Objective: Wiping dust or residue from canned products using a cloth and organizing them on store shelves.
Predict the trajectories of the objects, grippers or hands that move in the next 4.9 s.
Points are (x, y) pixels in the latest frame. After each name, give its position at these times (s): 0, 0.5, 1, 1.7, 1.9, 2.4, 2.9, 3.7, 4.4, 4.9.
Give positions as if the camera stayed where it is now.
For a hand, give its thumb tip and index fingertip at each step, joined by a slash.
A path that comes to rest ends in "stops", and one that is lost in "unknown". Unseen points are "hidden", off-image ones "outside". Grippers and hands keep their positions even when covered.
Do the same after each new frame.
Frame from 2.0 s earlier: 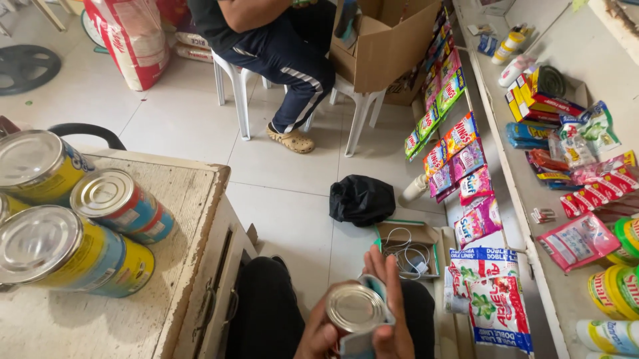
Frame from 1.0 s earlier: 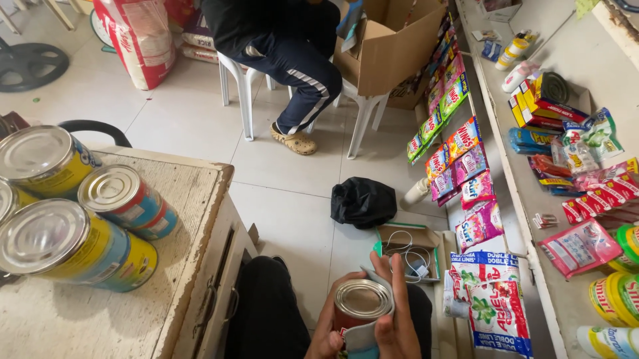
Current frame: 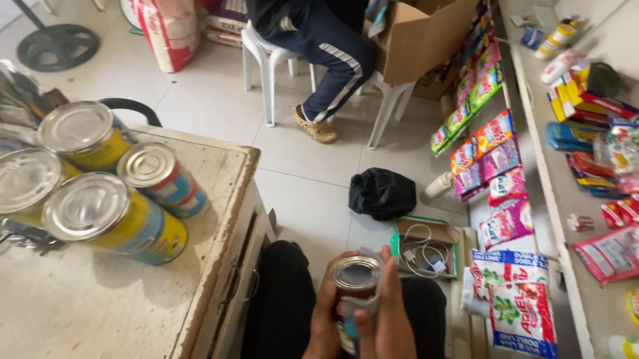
brown Alpine milk can: (355, 289) (299, 293) (325, 301) (327, 281) (359, 286) (352, 286) (351, 279) (363, 287) (345, 291) (356, 281)
teal and grey cloth: (359, 317) (308, 298) (348, 294) (330, 327) (360, 309) (357, 313) (352, 307) (369, 310) (348, 336) (356, 328)
left hand: (332, 279)/(358, 252) (264, 288)/(296, 249) (292, 289)/(325, 254) (306, 278)/(332, 252) (344, 282)/(355, 257) (335, 278)/(351, 252) (341, 282)/(351, 255) (352, 291)/(351, 245) (334, 298)/(343, 250) (324, 277)/(341, 245)
right hand: (357, 310)/(388, 256) (304, 318)/(335, 243) (338, 322)/(372, 253) (320, 334)/(358, 283) (359, 310)/(390, 260) (359, 315)/(381, 266) (347, 312)/(381, 262) (374, 310)/(400, 255) (364, 329)/(379, 273) (371, 320)/(387, 271)

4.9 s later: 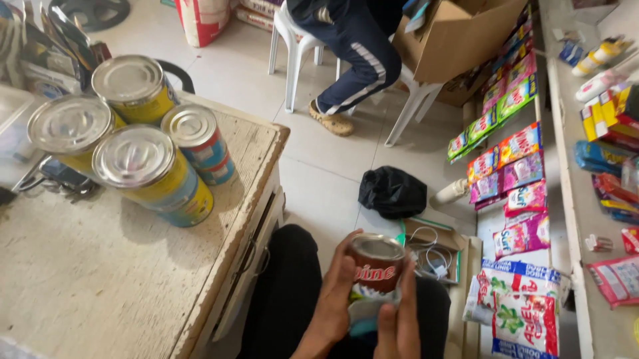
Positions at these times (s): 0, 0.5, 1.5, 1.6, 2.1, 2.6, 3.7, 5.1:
brown Alpine milk can: (374, 269) (365, 263) (365, 279) (371, 288) (375, 331) (376, 320) (376, 270) (377, 288)
teal and grey cloth: (369, 315) (356, 310) (357, 336) (366, 340) outside outside (373, 309) (399, 286)
left hand: (346, 260)/(361, 233) (365, 267)/(367, 246) (357, 282)/(361, 254) (364, 296)/(366, 260) (366, 342)/(371, 283) (362, 318)/(377, 286) (357, 254)/(371, 238) (359, 277)/(381, 253)
right hand: (386, 309)/(406, 264) (366, 302)/(381, 259) (371, 332)/(404, 279) (388, 336)/(412, 279) outside/(417, 316) outside/(417, 330) (381, 302)/(412, 263) (380, 320)/(415, 285)

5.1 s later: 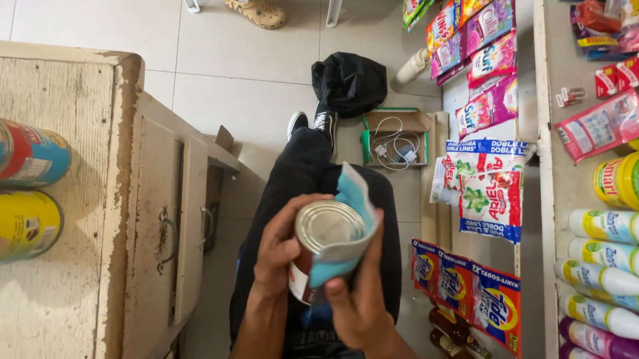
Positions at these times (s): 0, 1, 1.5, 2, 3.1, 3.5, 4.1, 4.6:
brown Alpine milk can: (324, 247) (324, 232) (334, 256) (338, 254) (344, 236) (375, 262) (389, 247) (424, 202)
teal and grey cloth: (351, 234) (340, 278) (370, 260) (365, 253) (365, 279) (404, 226) (412, 231) (447, 213)
left hand: (296, 248)/(325, 199) (295, 229)/(317, 185) (357, 301)/(352, 214) (351, 290)/(348, 203) (346, 269)/(327, 189) (378, 306)/(363, 213) (390, 284)/(379, 205) (429, 218)/(412, 173)
right hand: (333, 284)/(371, 224) (356, 288)/(359, 245) (388, 270)/(371, 246) (376, 276)/(356, 246) (392, 303)/(385, 236) (425, 293)/(394, 238) (434, 277)/(408, 228) (466, 213)/(452, 175)

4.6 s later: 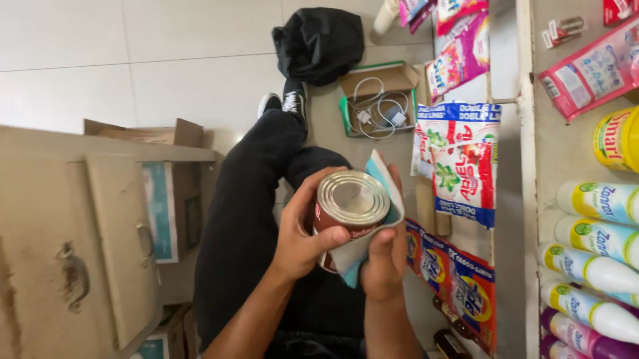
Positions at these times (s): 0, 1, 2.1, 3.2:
brown Alpine milk can: (348, 211) (379, 190) (284, 269) (397, 261)
teal and grey cloth: (373, 224) (392, 238) (315, 251) (468, 249)
left hand: (348, 235)/(340, 172) (349, 166)/(374, 147) (242, 239)/(292, 225) (374, 327)/(416, 194)
right hand: (385, 231)/(388, 170) (414, 232)/(429, 178) (339, 289)/(349, 201) (499, 282)/(474, 233)

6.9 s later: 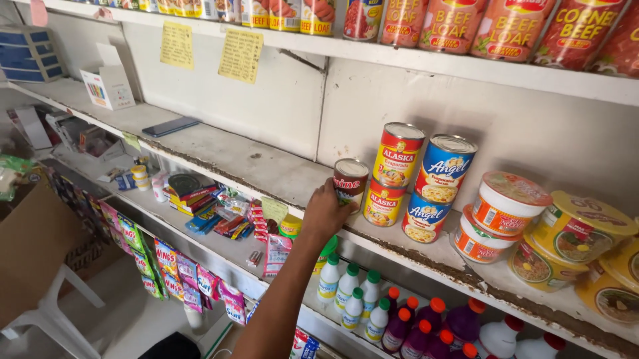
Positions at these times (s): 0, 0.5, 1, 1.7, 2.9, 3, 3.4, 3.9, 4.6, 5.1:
teal and grey cloth: hidden (306, 323) outside hidden outside outside outside outside outside outside
left hand: (359, 210)/(334, 182) (267, 302)/(231, 258) unknown

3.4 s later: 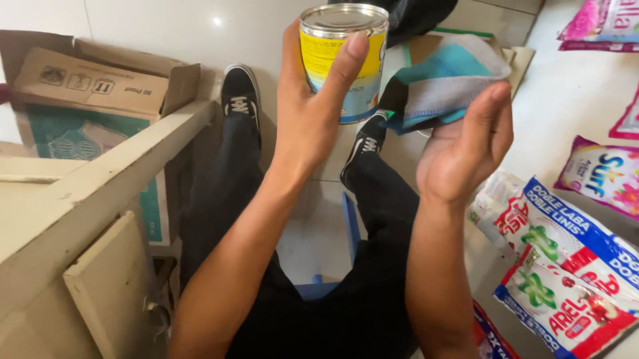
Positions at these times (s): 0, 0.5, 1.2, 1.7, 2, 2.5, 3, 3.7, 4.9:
teal and grey cloth: (444, 82) (416, 64) (455, 71) (429, 105) (446, 76) (439, 96) (424, 73) (428, 91) (431, 58)
yellow and blue can: (343, 62) (367, 40) (420, 76) (416, 88) (417, 94) (412, 101) (399, 83) (410, 83) (403, 72)
left hand: (360, 52)/(333, 13) (387, 42)/(344, 1) (421, 96)/(405, 38) (418, 108)/(404, 46) (426, 114)/(396, 52) (420, 113)/(399, 59) (412, 90)/(377, 41) (427, 88)/(392, 41) (408, 73)/(378, 29)
right hand: (504, 92)/(469, 64) (446, 90)/(416, 60) (433, 107)/(455, 44) (460, 112)/(420, 73) (483, 98)/(449, 42) (478, 92)/(428, 43) (449, 87)/(424, 42) (486, 72)/(425, 36) (411, 108)/(446, 47)

